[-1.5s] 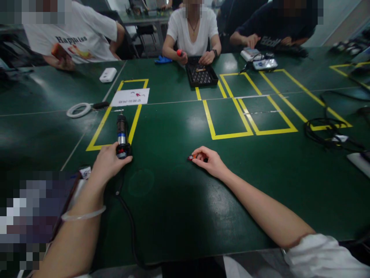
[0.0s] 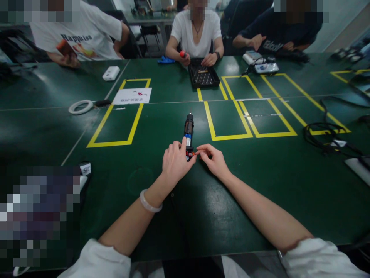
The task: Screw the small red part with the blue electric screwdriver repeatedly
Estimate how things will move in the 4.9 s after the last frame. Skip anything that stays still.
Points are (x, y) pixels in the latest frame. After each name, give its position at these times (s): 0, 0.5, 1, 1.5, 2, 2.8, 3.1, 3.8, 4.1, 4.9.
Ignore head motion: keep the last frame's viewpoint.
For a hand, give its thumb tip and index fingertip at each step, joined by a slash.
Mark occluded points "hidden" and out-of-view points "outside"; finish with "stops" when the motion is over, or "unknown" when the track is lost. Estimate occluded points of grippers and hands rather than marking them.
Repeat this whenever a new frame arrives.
blue and black electric screwdriver: (188, 135) (153, 135) (114, 131) (115, 130) (115, 130) (115, 130) (115, 130) (113, 131) (112, 132) (186, 135)
small red part: (193, 154) (150, 154) (113, 148) (113, 147) (184, 153) (191, 157) (191, 157) (191, 157) (191, 157) (195, 153)
left hand: (194, 156)/(186, 138) (154, 155)/(145, 140) (119, 148)/(107, 140) (117, 146)/(108, 147) (185, 149)/(189, 145) (193, 161)/(191, 157) (192, 159)/(190, 156) (124, 150)/(111, 141) (119, 152)/(110, 145) (191, 161)/(184, 144)
right hand: (201, 153)/(197, 150) (200, 153)/(196, 153) (199, 154)/(195, 155) (200, 155)/(195, 155) (195, 159)/(192, 154) (193, 159)/(193, 158) (193, 161)/(192, 154) (193, 161)/(192, 156) (193, 160)/(192, 155) (198, 156)/(197, 153)

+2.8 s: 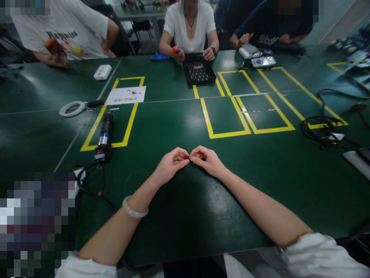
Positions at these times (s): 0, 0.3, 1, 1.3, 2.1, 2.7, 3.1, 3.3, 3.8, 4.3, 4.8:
blue and black electric screwdriver: (105, 134) (105, 134) (106, 133) (105, 134) (182, 134) (184, 135) (184, 135) (180, 135) (132, 135) (105, 133) (105, 133)
small red part: (188, 157) (189, 157) (188, 157) (188, 157) (193, 153) (191, 154) (190, 154) (182, 155) (132, 155) (108, 151) (108, 151)
left hand: (191, 161)/(189, 157) (189, 159)/(187, 156) (119, 152)/(106, 143) (114, 155)/(105, 148) (188, 161)/(180, 144) (191, 161)/(184, 143) (192, 155)/(182, 139) (184, 156)/(178, 139) (135, 155)/(126, 143) (113, 150)/(99, 144) (112, 152)/(101, 150)
right hand: (190, 159)/(191, 157) (190, 161)/(189, 154) (191, 160)/(189, 155) (191, 160)/(190, 155) (195, 155)/(195, 152) (196, 155)/(191, 151) (199, 154)/(193, 149) (198, 155)/(192, 150) (197, 155)/(191, 154) stops

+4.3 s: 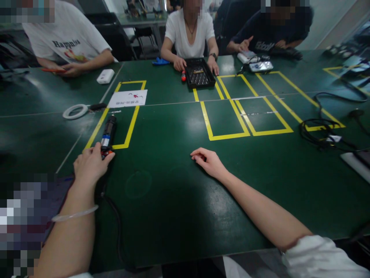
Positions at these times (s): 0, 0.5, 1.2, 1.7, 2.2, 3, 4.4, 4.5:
blue and black electric screwdriver: (108, 135) (108, 135) (108, 135) (108, 135) (108, 135) (108, 135) (187, 137) (188, 137)
small red part: (109, 153) (109, 153) (186, 157) (189, 160) (189, 158) (188, 160) (195, 153) (194, 154)
left hand: (114, 152)/(101, 146) (113, 153)/(103, 152) (186, 154)/(190, 148) (189, 158)/(189, 158) (190, 162)/(188, 158) (123, 154)/(111, 144) (190, 160)/(183, 142) (191, 160)/(184, 143)
right hand: (196, 158)/(191, 157) (196, 158)/(191, 157) (191, 164)/(188, 157) (190, 164)/(189, 158) (190, 162)/(190, 156) (190, 163)/(190, 159) (196, 156)/(194, 153) (195, 157)/(193, 154)

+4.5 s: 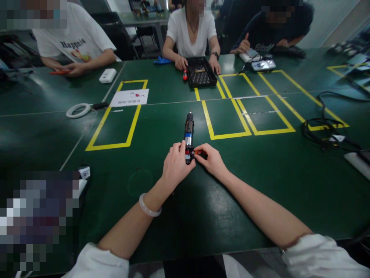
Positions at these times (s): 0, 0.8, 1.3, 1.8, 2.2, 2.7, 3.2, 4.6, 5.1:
blue and black electric screwdriver: (189, 135) (188, 134) (145, 136) (112, 133) (112, 132) (112, 132) (112, 132) (112, 132) (141, 134)
small red part: (195, 153) (192, 153) (145, 153) (114, 150) (113, 150) (146, 142) (191, 157) stops
left hand: (192, 159)/(185, 141) (192, 154)/(184, 139) (149, 153)/(140, 141) (118, 149)/(106, 143) (118, 151)/(110, 146) (149, 145)/(149, 141) (188, 153)/(191, 154) (148, 148)/(142, 136) unknown
right hand: (196, 155)/(194, 152) (202, 153)/(197, 148) (202, 152)/(197, 145) (201, 153)/(197, 146) (201, 152)/(196, 146) (199, 153)/(195, 148) (191, 162)/(191, 158) stops

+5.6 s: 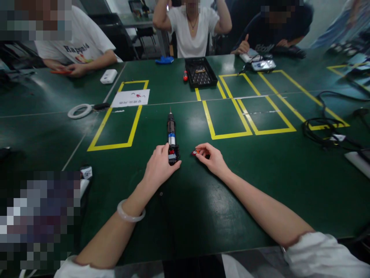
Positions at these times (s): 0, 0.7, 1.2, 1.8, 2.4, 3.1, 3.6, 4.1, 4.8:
blue and black electric screwdriver: (172, 137) (189, 137) (189, 135) (142, 135) (111, 134) stops
small red part: (195, 153) (195, 153) (194, 154) (143, 152) (114, 150) (135, 141) (192, 159) stops
left hand: (178, 161)/(170, 145) (194, 164)/(187, 142) (195, 156)/(188, 138) (147, 152)/(138, 139) (120, 149)/(106, 142) (140, 143)/(138, 140) (191, 155)/(194, 149) (194, 160)/(192, 157) (192, 159)/(192, 156)
right hand: (196, 154)/(196, 150) (199, 154)/(194, 153) (201, 154)/(197, 145) (200, 154)/(195, 152) (200, 154)/(195, 155) (199, 155)/(194, 154) (192, 164)/(191, 160) (193, 160)/(192, 155) (194, 161)/(192, 152)

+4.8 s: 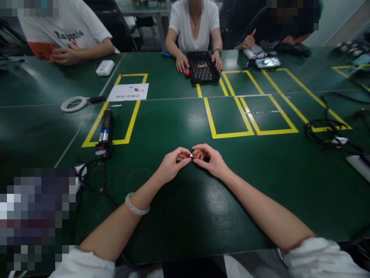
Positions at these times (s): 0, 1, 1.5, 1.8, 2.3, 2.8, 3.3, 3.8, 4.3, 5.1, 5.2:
blue and black electric screwdriver: (105, 130) (105, 130) (106, 131) (105, 132) (153, 133) (190, 134) (189, 134) (189, 134) (172, 133) (102, 131) (102, 130)
small red part: (193, 156) (192, 158) (191, 158) (190, 158) (191, 156) (196, 153) (194, 153) (193, 152) (171, 153) (109, 146) (109, 146)
left hand: (192, 159)/(191, 156) (191, 158)/(190, 155) (118, 150)/(105, 142) (116, 152)/(106, 142) (160, 156)/(150, 139) (193, 162)/(187, 139) (194, 161)/(187, 140) (194, 154)/(186, 137) (174, 154)/(167, 138) (113, 146)/(99, 141) (113, 146)/(100, 140)
right hand: (194, 160)/(192, 151) (193, 161)/(192, 156) (193, 162)/(191, 157) (193, 161)/(191, 157) (194, 159)/(193, 154) (198, 155)/(197, 152) stops

